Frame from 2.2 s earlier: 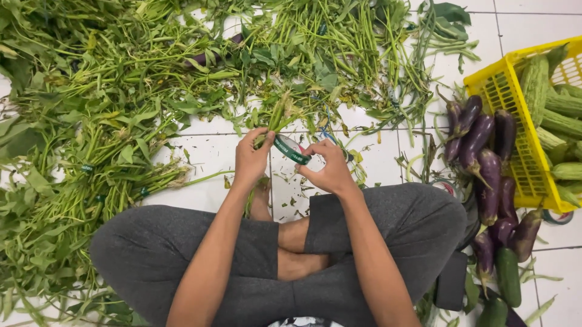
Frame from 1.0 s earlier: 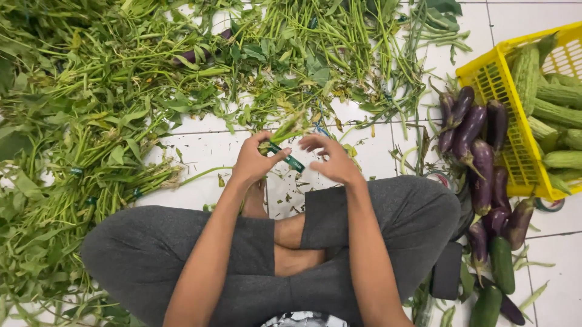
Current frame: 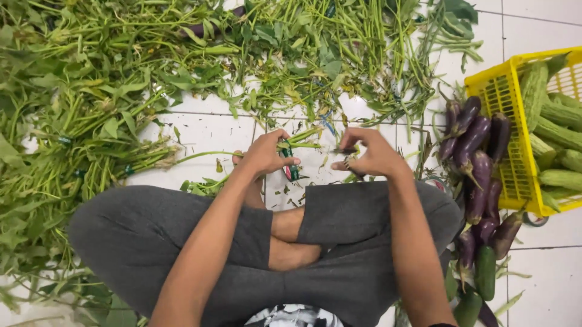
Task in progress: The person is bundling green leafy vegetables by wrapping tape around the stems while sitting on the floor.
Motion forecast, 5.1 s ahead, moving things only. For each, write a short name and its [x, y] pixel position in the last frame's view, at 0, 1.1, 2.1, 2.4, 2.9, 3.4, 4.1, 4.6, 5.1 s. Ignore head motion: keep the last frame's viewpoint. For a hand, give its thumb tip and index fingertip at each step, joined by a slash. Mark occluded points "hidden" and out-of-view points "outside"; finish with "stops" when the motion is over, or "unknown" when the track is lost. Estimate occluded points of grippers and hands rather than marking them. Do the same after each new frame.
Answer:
green tape roll: [289, 166] [293, 168] [278, 138] [278, 138] [278, 138] [278, 138] [278, 138] [284, 139] [304, 140]
black-handled scissors: [346, 151] [322, 156] [337, 150] [337, 150] [335, 146] [338, 139] [341, 138] [339, 151] [340, 147]
taped bunch of leafy greens: [275, 150] [280, 146] [277, 137] [273, 124] [192, 91] hidden hidden hidden hidden
left hand: [297, 162]/[287, 142] [298, 163]/[288, 139] [299, 168]/[284, 134] [285, 128]/[282, 121] [189, 102]/[192, 86] [13, 125]/[15, 135] [249, 155]/[237, 126] [293, 154]/[276, 122] [306, 170]/[307, 145]
right hand: [334, 167]/[341, 149] [321, 162]/[315, 154] [337, 159]/[336, 150] [336, 155]/[338, 148] [328, 152]/[335, 144] [336, 139]/[344, 133] [343, 142]/[343, 139] [345, 147]/[345, 144] [338, 111]/[338, 105]

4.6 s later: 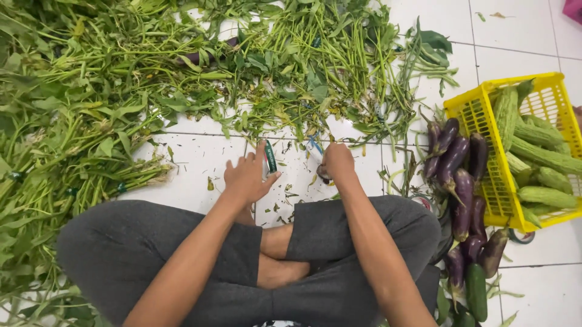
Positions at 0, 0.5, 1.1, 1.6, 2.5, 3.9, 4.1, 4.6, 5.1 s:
green tape roll: [269, 158] [295, 188] stops
bunch of long-stemmed leafy greens: hidden hidden [365, 38] [365, 38] [366, 48] [365, 29] [302, 52] [217, 119] [226, 129]
left hand: [277, 172]/[261, 142] [291, 188]/[291, 164] [288, 192]/[284, 176] [285, 191]/[282, 176] [287, 189]/[284, 174] [292, 157]/[295, 155] [262, 131]/[275, 123] [245, 129]/[250, 143] [242, 139]/[246, 128]
right hand: [329, 166]/[329, 163] [322, 131]/[321, 127] [358, 72]/[359, 69] [368, 71]/[371, 68] [367, 78]/[365, 89] [365, 56]/[360, 66] [292, 124]/[294, 128] [310, 91]/[314, 88] [325, 90]/[324, 90]

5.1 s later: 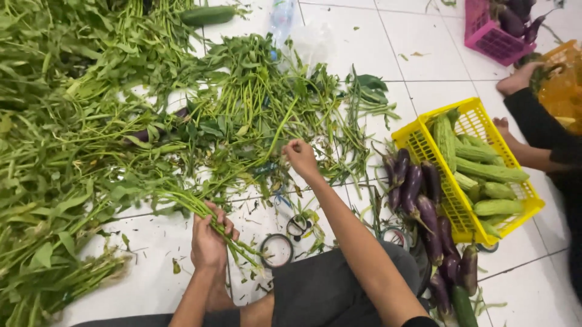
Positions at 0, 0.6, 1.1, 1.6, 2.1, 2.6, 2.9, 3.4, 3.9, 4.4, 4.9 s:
bunch of long-stemmed leafy greens: [193, 207] [204, 201] [182, 211] [176, 231] [175, 221] [196, 223] [196, 237] [182, 204] [204, 213] [216, 222] [193, 190]
left hand: [211, 214]/[214, 201] [222, 214]/[226, 205] [197, 206]/[206, 213] [147, 215]/[173, 222] [172, 204]/[183, 211] [92, 223]/[50, 262] [240, 242]/[225, 205] [194, 208]/[189, 215] [245, 227]/[225, 203] [254, 216]/[238, 228] [200, 193]/[206, 215]
right hand: [284, 145]/[283, 145] [279, 125]/[275, 119] [229, 250]/[221, 238] [237, 235]/[231, 235] [228, 230]/[235, 233] [245, 224]/[258, 220] [248, 241]/[258, 233] [259, 221]/[256, 213] [267, 210]/[265, 207] [297, 163]/[290, 153] [291, 143]/[288, 141]

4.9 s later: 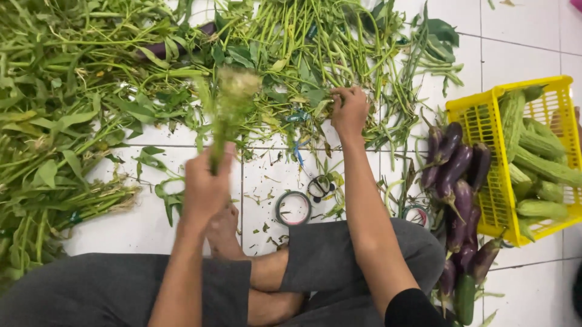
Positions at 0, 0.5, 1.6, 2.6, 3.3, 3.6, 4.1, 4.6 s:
bunch of long-stemmed leafy greens: [221, 141] [176, 140] [246, 165] [234, 164] [229, 175] [235, 172] [225, 137] [262, 180]
left hand: [229, 146]/[232, 172] [175, 147]/[195, 156] [246, 153]/[257, 176] [255, 152]/[240, 164] [259, 158]/[245, 171] [260, 161]/[249, 165] [236, 136]/[232, 151] [282, 181]/[267, 187]
right hand: [336, 96]/[334, 94] [383, 78]/[378, 80] [347, 94]/[348, 89] [325, 74]/[329, 74] [386, 85]/[382, 80] [409, 133]/[413, 120] [330, 176]/[327, 172] [298, 184]/[295, 180]

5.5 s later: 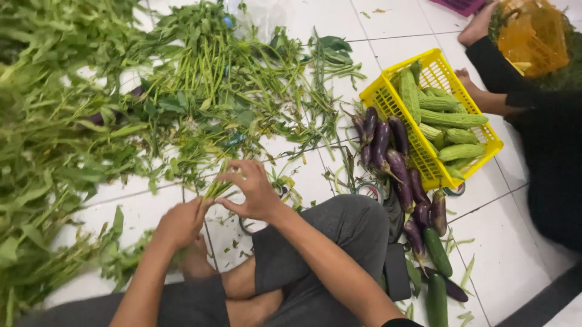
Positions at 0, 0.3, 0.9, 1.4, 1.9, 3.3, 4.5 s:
bunch of long-stemmed leafy greens: [195, 207] [185, 209] [179, 212] [181, 210] [180, 212] [178, 209] [185, 215]
left hand: [208, 199]/[201, 206] [208, 192]/[203, 195] [204, 188]/[198, 198] [207, 189]/[200, 199] [203, 188]/[199, 202] [207, 189]/[197, 203] [214, 220]/[211, 203]
right hand: [217, 201]/[219, 177] [240, 163]/[247, 141] [238, 174]/[245, 154] [228, 176]/[230, 173] [239, 161]/[239, 162] [231, 173]/[233, 162] [225, 213]/[222, 201]

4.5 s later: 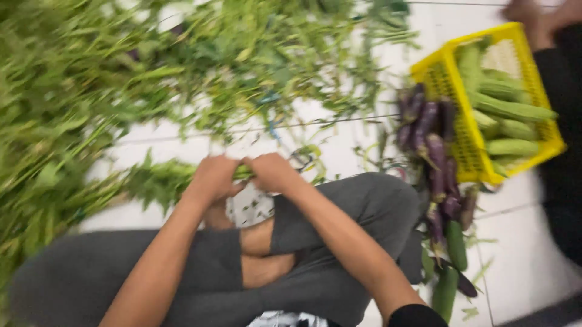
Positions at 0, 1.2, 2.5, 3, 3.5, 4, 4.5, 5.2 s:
green tape roll: hidden [275, 158] [207, 151] [212, 154] [210, 147] hidden hidden [234, 148]
bunch of long-stemmed leafy greens: [214, 175] [209, 170] [179, 162] [187, 160] [186, 157] [176, 167] [182, 162] [186, 153]
left hand: [241, 184]/[238, 167] [250, 171]/[237, 169] [211, 152]/[202, 149] [214, 156]/[208, 151] [208, 156]/[202, 149] [207, 161]/[202, 159] [208, 159]/[199, 156] [228, 156]/[214, 152]
right hand: [252, 178]/[250, 166] [283, 149]/[285, 137] unknown

